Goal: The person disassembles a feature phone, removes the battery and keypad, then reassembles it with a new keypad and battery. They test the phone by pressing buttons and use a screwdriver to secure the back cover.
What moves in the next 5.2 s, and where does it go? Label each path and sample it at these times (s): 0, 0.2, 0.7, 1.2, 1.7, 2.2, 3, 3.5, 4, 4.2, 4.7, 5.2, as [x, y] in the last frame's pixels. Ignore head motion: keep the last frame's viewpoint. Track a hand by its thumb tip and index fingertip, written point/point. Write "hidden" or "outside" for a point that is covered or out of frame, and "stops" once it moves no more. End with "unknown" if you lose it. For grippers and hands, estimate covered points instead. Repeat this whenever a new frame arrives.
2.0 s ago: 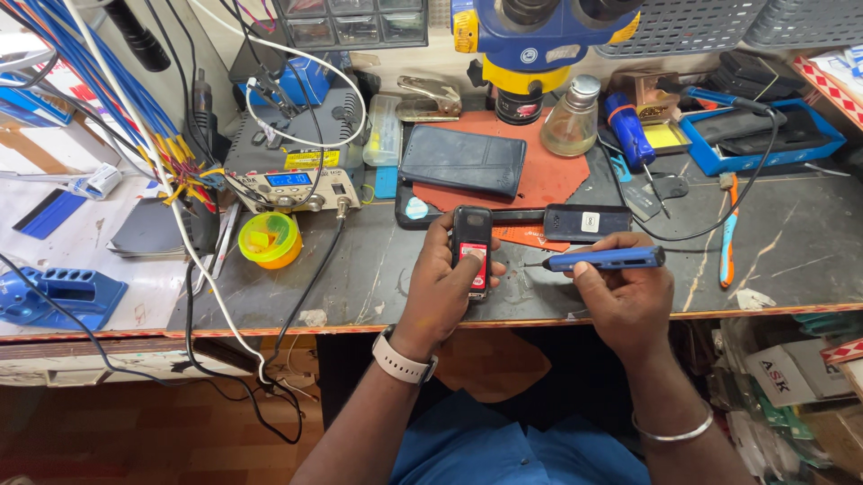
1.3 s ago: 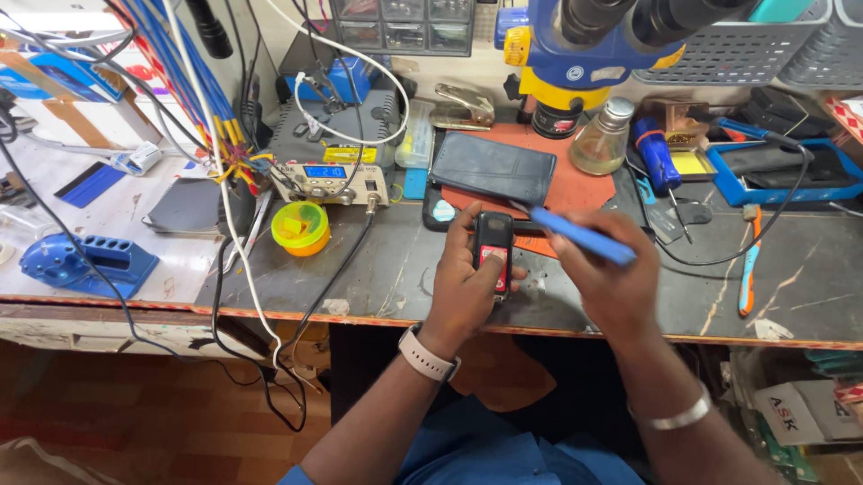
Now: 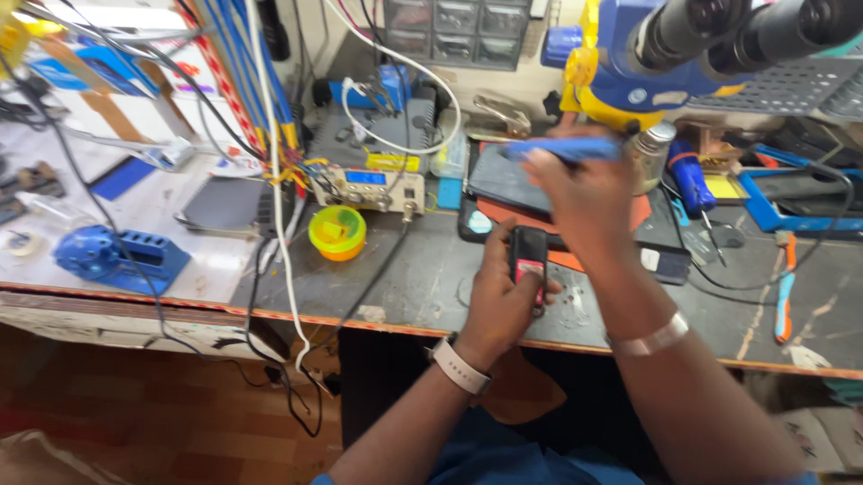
black feature phone with red label: [529, 269] [527, 268] [520, 269] [523, 269] [521, 269] [532, 268] [538, 289] [538, 289] [538, 289] [538, 289] [530, 284] [527, 291]
blue electric screwdriver: [562, 150] [673, 271] [672, 299] [670, 296] [681, 264] [716, 239] [722, 245] [728, 250] stops
silver precision screwdriver: hidden hidden hidden hidden hidden hidden hidden hidden hidden [536, 365] [646, 263] [624, 277]
left hand: [535, 270]/[516, 219] [535, 268]/[512, 217] [532, 275]/[510, 217] [546, 278]/[549, 260] [542, 273]/[546, 256] [543, 275]/[539, 238] [167, 159]/[165, 153] [198, 193]/[184, 192] [236, 251]/[232, 250] [557, 363]/[552, 350] [547, 300]/[508, 236] [531, 314]/[508, 243]
right hand: [537, 157]/[550, 147] [649, 269]/[676, 251] [638, 302]/[660, 288] [636, 300]/[658, 287] [663, 265]/[645, 264] [707, 252]/[732, 242] [596, 287]/[606, 288] [611, 293]/[620, 301] [603, 293]/[620, 277] [572, 367]/[575, 313] [629, 274]/[686, 230] [613, 285]/[645, 258]

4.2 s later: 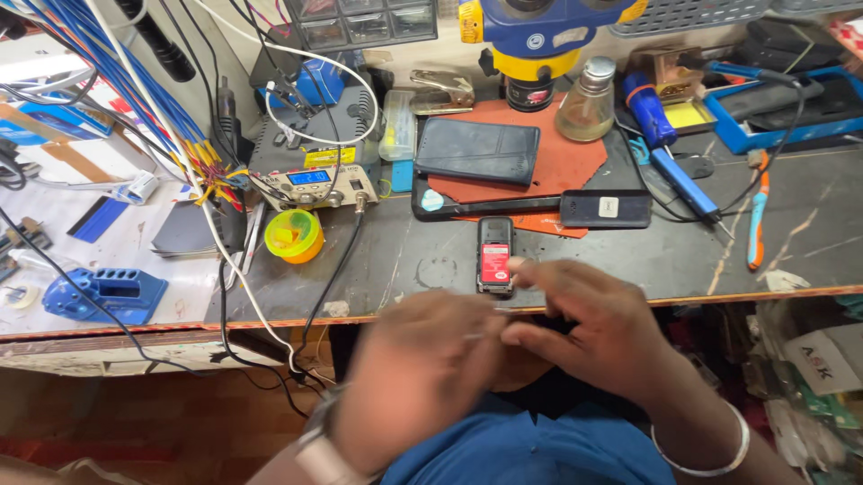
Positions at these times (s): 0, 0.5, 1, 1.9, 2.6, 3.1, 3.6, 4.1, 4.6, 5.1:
black feature phone with red label: [495, 256] [490, 253] [486, 261] [496, 263] [497, 262] [494, 265] [497, 267] [499, 266] [507, 256] [511, 249]
silver precision screwdriver: [475, 335] [607, 210] [588, 228] [560, 231] [562, 234] [578, 226] [576, 229] [567, 224] [561, 213] hidden
left hand: [495, 330]/[488, 319] [513, 265]/[461, 209] [497, 282]/[459, 216] [508, 258]/[503, 252] [512, 262]/[500, 258] [528, 279]/[497, 232] [520, 277]/[505, 243] [522, 279]/[508, 242] [533, 266]/[512, 239] [528, 265]/[513, 238]
right hand: [533, 329]/[527, 276] [593, 224]/[642, 169] [578, 239]/[605, 206] [552, 238]/[581, 208] [554, 242]/[582, 208] [568, 238]/[617, 178] [566, 239]/[604, 185] [550, 243]/[576, 187] [557, 207]/[566, 163] [559, 213]/[562, 171]

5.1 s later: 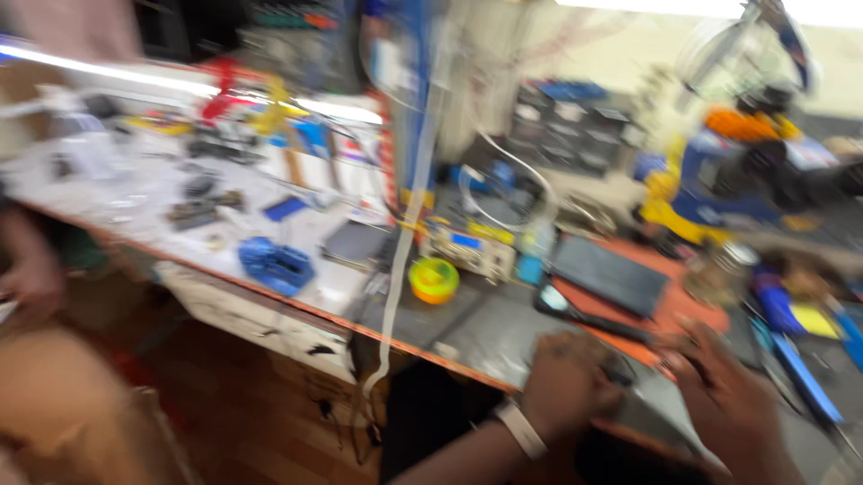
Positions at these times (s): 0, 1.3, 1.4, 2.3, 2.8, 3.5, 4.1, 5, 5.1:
black feature phone with red label: [607, 372] [593, 380] [594, 381] [599, 389] [598, 390] [600, 388] stops
silver precision screwdriver: hidden [724, 374] [724, 372] [682, 368] [684, 370] [683, 371] [685, 374] [673, 375] [674, 375]
left hand: [618, 394]/[610, 363] [612, 398]/[609, 363] [613, 396]/[610, 362] [614, 411]/[616, 376] [613, 411]/[616, 375] [615, 412]/[618, 376] [627, 404]/[620, 363] [622, 388]/[615, 383] [621, 391]/[614, 384]
right hand: [672, 356]/[685, 321] [703, 374]/[760, 349] [699, 372]/[754, 347] [663, 374]/[714, 342] [665, 376]/[715, 342] [663, 377]/[712, 343] [661, 385]/[713, 349] [658, 387]/[698, 350] [658, 387]/[697, 352]

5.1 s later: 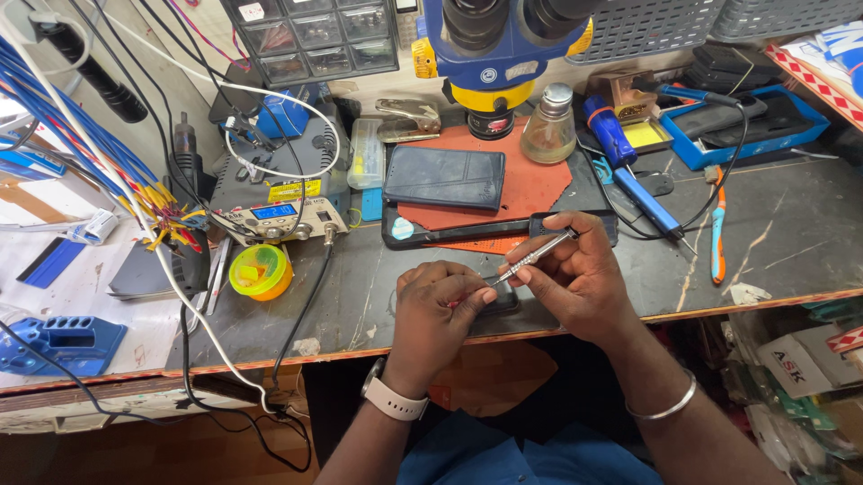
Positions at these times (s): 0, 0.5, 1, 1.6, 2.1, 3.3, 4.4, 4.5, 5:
silver precision screwdriver: [534, 256] [534, 255] [534, 253] [540, 247] [540, 247] [524, 242] stops
left hand: [494, 295]/[487, 289] [493, 296]/[483, 290] [509, 314]/[482, 275] stops
right hand: [525, 273]/[545, 224] [527, 272]/[549, 224] [531, 268]/[555, 214] [533, 257]/[562, 203] [533, 260]/[559, 203] [514, 257]/[525, 199] [508, 244]/[509, 212] [509, 243]/[518, 213] [506, 252]/[514, 216]

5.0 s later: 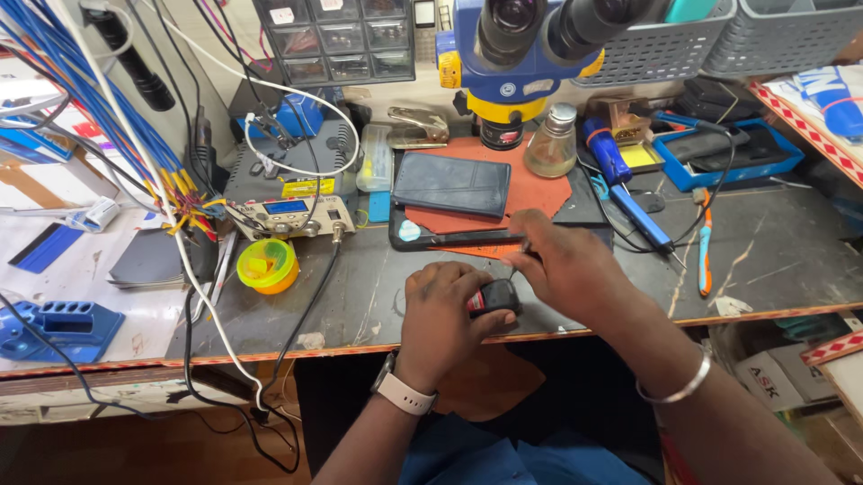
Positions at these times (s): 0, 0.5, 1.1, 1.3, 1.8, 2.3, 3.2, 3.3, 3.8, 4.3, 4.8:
silver precision screwdriver: [522, 251] [519, 257] [536, 245] [541, 241] [582, 246] [580, 245] [581, 256] [584, 256] [570, 264] [568, 269] [564, 271]
left hand: [511, 324]/[489, 281] [512, 322]/[488, 280] [512, 324]/[491, 280] [513, 323]/[492, 279] [488, 318]/[486, 278] [500, 310]/[486, 283] [501, 351]/[499, 276] [512, 346]/[499, 273] [500, 319]/[486, 293] stops
right hand: [509, 258]/[518, 223] [511, 263]/[507, 238] [503, 266]/[495, 220] [531, 249]/[547, 208] [573, 251]/[601, 213] [569, 251]/[598, 213] [575, 254]/[606, 217] [576, 253]/[608, 217] [560, 269]/[589, 221] [558, 276]/[584, 225] [553, 280]/[574, 230]

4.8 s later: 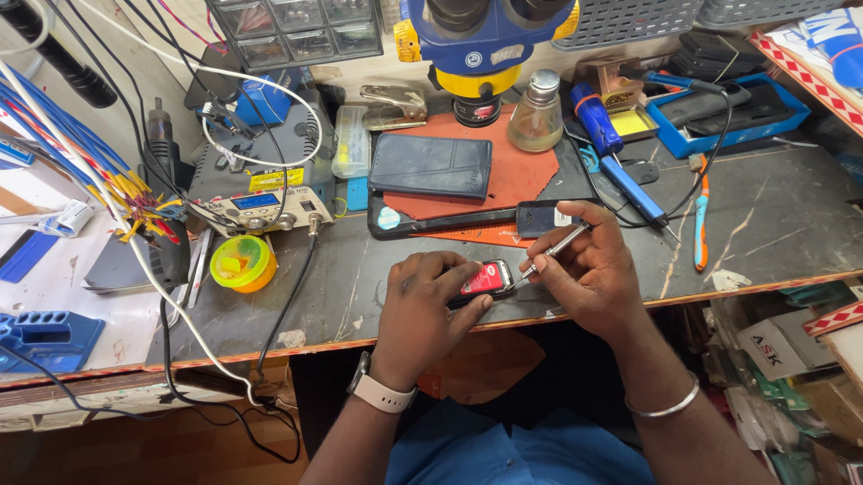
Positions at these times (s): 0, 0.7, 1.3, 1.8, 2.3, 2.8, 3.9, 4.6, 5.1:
silver precision screwdriver: [552, 252] [553, 251] [547, 256] [525, 263] [534, 262] [523, 258] [516, 262] [512, 217] [562, 226]
right hand: [541, 262]/[560, 208] [541, 261]/[563, 209] [535, 264]/[555, 216] [514, 286]/[518, 228] [515, 272]/[533, 239] [514, 270]/[509, 232] [521, 273]/[508, 245] [506, 221]/[522, 187] [553, 230]/[575, 202]

